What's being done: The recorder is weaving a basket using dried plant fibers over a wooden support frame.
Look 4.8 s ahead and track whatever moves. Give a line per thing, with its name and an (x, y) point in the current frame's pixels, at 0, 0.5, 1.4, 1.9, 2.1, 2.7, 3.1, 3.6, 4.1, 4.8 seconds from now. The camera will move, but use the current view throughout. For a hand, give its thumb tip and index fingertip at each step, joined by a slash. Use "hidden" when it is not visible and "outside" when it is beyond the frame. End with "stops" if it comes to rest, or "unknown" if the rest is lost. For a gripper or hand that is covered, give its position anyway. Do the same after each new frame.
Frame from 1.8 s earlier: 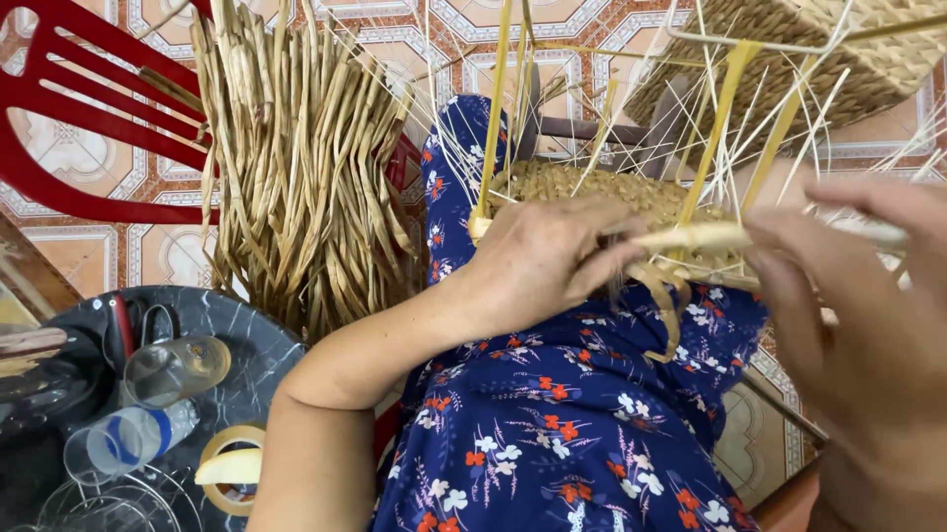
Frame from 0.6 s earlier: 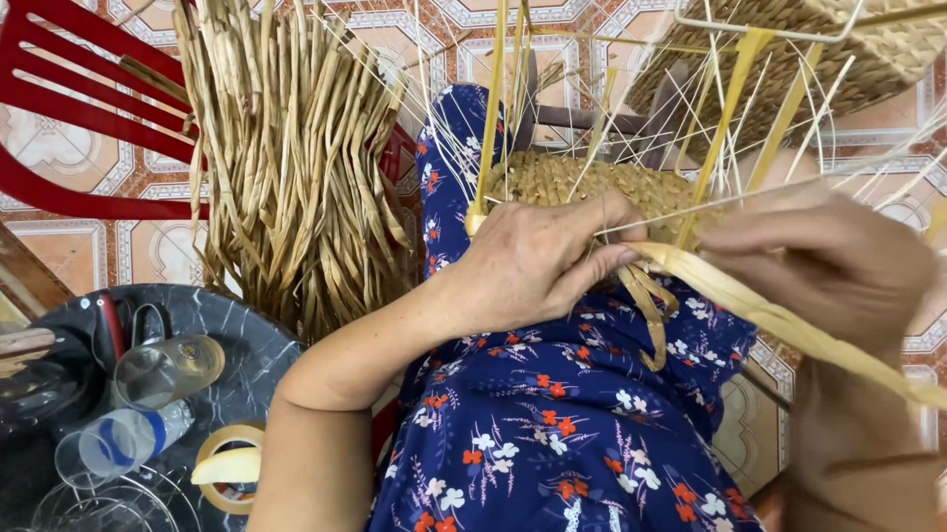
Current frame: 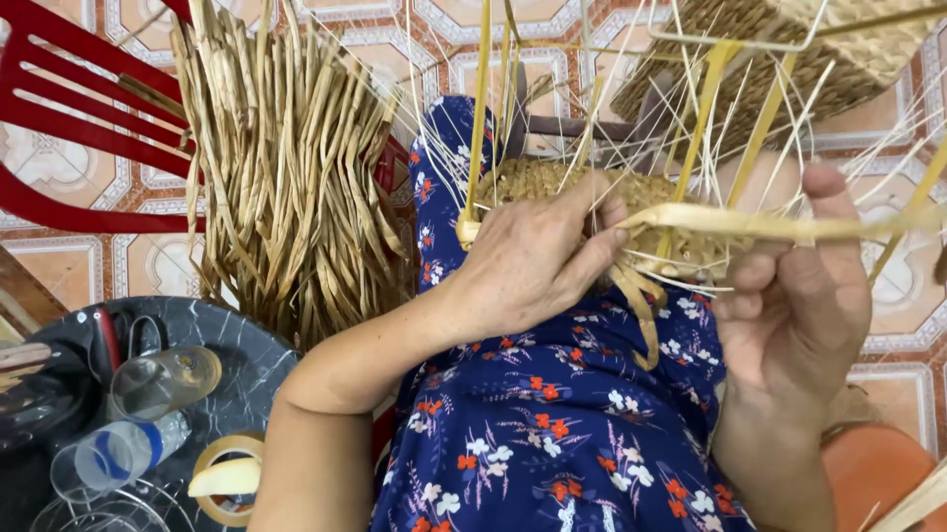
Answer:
left hand: (620, 235)/(607, 219) (626, 243)/(621, 217) (587, 229)/(591, 194) (635, 267)/(617, 209) (633, 222)/(627, 205) (643, 248)/(636, 232) (653, 230)/(643, 197) (649, 218)/(634, 201) (650, 240)/(644, 209) (610, 246)/(648, 208)
right hand: (806, 250)/(803, 193) (774, 232)/(771, 227) (729, 288)/(724, 266) (622, 318)/(628, 293) (698, 329)/(692, 277) (692, 255)/(683, 236) (824, 159)/(847, 113) (694, 198)/(684, 169) (697, 202)/(692, 186) (726, 208)/(704, 188)

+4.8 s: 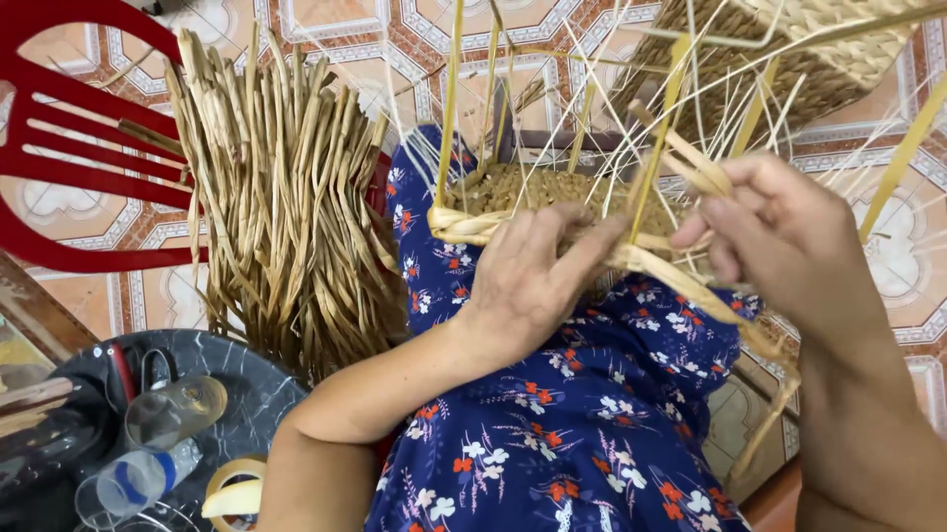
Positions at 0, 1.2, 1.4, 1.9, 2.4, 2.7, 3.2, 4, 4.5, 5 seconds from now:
partly woven basket on frame: (621, 199) (639, 208) (643, 208) (647, 206) (651, 204) (648, 200) (641, 202) (642, 197) (640, 196) (636, 192)
left hand: (597, 255)/(628, 216) (630, 283)/(675, 242) (637, 297)/(668, 260) (661, 261)/(653, 249) (668, 276)/(661, 266) (661, 274)/(666, 260) (656, 267)/(653, 250) (659, 263)/(663, 247) (672, 254)/(659, 242) (680, 252)/(666, 253)
right hand: (712, 212)/(690, 193) (754, 401)/(806, 323) (732, 375)/(753, 324) (748, 291)/(749, 269) (701, 253)/(716, 225) (694, 328)/(706, 290) (688, 295)/(691, 261) (769, 260)/(776, 195) (919, 321)/(908, 302) (745, 289)/(804, 228)

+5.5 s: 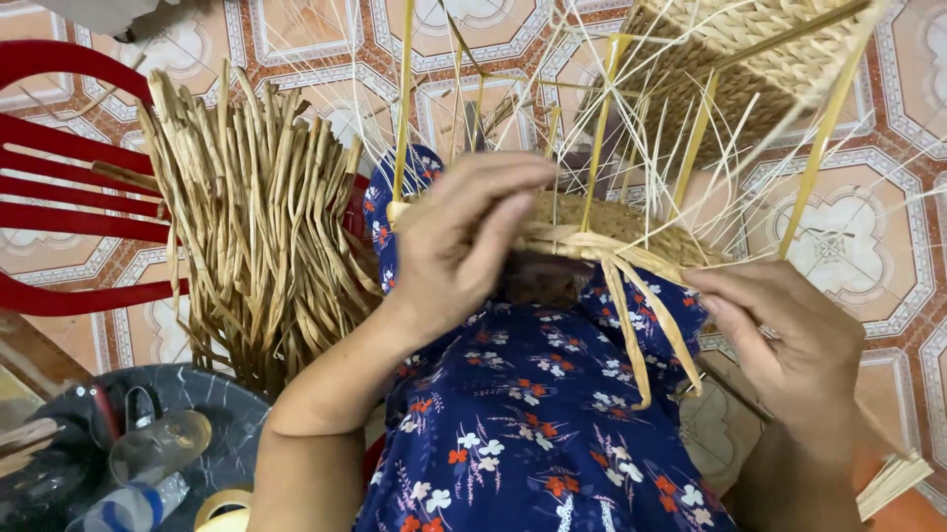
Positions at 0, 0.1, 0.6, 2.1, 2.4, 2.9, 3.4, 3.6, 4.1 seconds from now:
partly woven basket on frame: (595, 207) (591, 207) (595, 219) (562, 184) (562, 174) (575, 135) (590, 175) (587, 185) (550, 172)
left hand: (524, 204)/(540, 183) (423, 165)/(417, 133) (417, 178)/(428, 147) (582, 236)/(568, 198) (516, 217)/(513, 177) (424, 139)/(413, 116) (413, 114)/(372, 45) (417, 134)/(371, 58) (189, 204)/(185, 180)
right hand: (706, 294)/(703, 274) (719, 296)/(718, 283) (817, 265)/(853, 241) (632, 287)/(655, 265) (642, 251)/(649, 241) (660, 203)/(676, 185) (638, 242)/(665, 216) (641, 257)/(665, 238) (654, 259)/(670, 241)

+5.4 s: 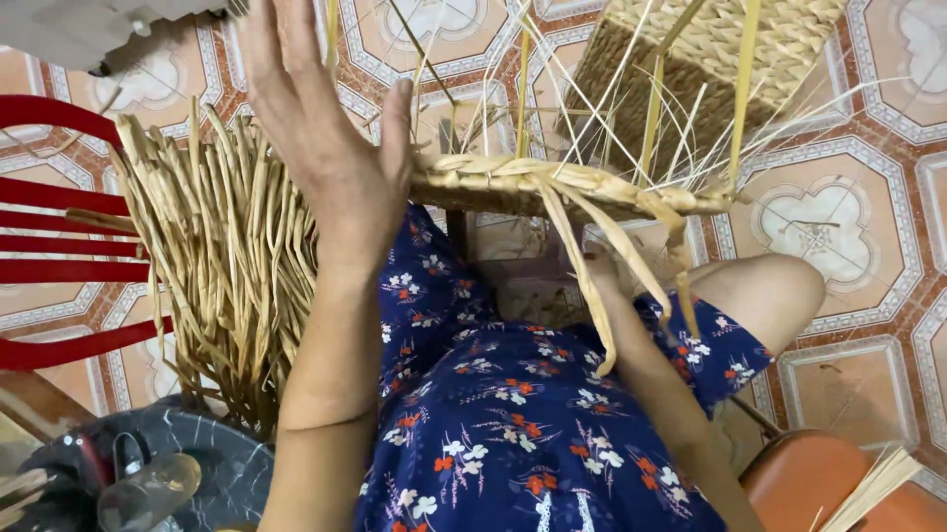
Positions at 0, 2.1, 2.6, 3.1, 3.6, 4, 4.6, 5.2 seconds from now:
partly woven basket on frame: (540, 155) hidden hidden (405, 44) (309, 86) (295, 62) (270, 30) (208, 50)
small dark brown stool: (525, 263) (655, 279) (678, 263) (746, 253) (739, 277) (737, 252) (810, 262) (810, 262)
finished rectangular woven basket: (695, 81) (695, 81) (695, 81) (695, 81) (695, 81) (695, 81) (668, 6) (632, 63)
right hand: (578, 249)/(589, 241) (707, 285)/(715, 283) (732, 299)/(734, 303) (781, 287)/(788, 296) (721, 272)/(716, 283) (689, 209)/(700, 204) outside (616, 38)/(639, 64)

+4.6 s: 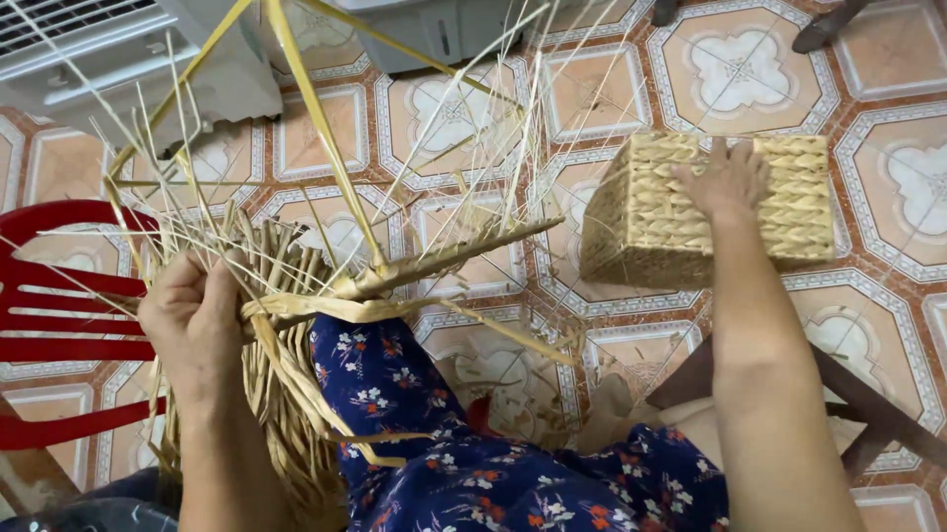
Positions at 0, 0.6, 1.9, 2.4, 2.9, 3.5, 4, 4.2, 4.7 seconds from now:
partly woven basket on frame: (333, 244) (275, 276) (566, 422) (559, 515) (564, 464) (566, 469) (571, 478) (566, 468) (569, 460)
finished rectangular woven basket: (707, 210) (668, 279) (549, 298) stops
left hand: (225, 256)/(233, 278) (87, 316)/(107, 343) (550, 400)/(524, 395) (535, 479)/(520, 467) (581, 496)/(566, 480) (573, 505)/(586, 496) (595, 529)/(576, 511) (588, 528)/(579, 509) (610, 515)/(613, 499)
right hand: (672, 166)/(721, 139) (654, 213)/(676, 233) (715, 358)/(711, 348) outside outside outside outside (625, 530)/(622, 504) outside

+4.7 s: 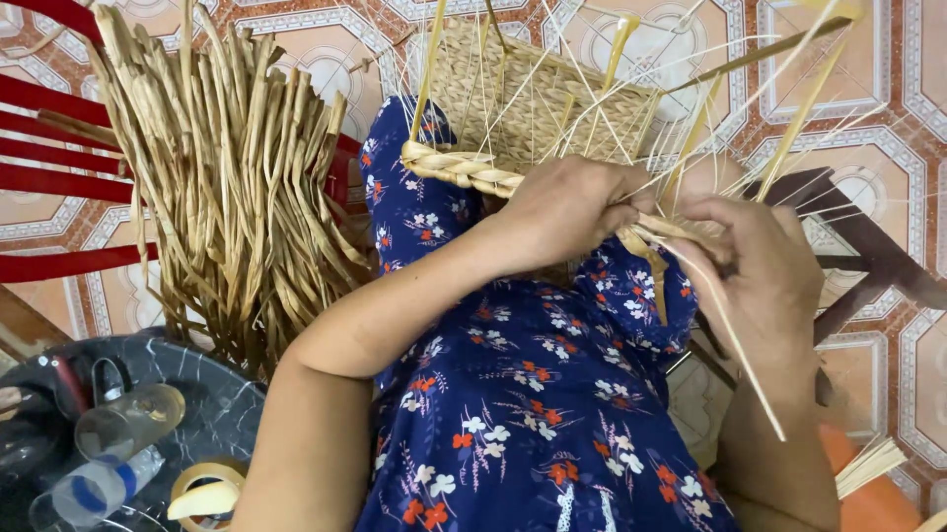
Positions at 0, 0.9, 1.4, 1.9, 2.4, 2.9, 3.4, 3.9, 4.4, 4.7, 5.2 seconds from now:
partly woven basket on frame: (599, 163) (560, 162) (565, 156) (572, 167) (592, 170) (601, 163) (589, 164) stops
single dried fiber strand: hidden hidden hidden hidden (737, 341) (742, 267) (636, 222) (670, 231) (667, 227) (686, 244) (752, 212)
left hand: (635, 217)/(638, 203) (252, 107)/(254, 98) (243, 151)/(231, 150) (166, 46)/(190, 46) (617, 244)/(617, 220) (633, 216)/(634, 204) (601, 241)/(601, 229) (632, 206)/(626, 188) (633, 205)/(627, 191) (636, 214)/(642, 195) (642, 214)/(638, 203)
right hand: (671, 240)/(702, 210) (695, 251)/(690, 233) (694, 244)/(688, 230) (748, 269)/(765, 236) (819, 320)/(828, 293) (753, 291)/(769, 270) (635, 227)/(644, 193) (639, 268)/(666, 248) (623, 264)/(643, 254) (733, 279)/(735, 244) (684, 267)/(698, 246)

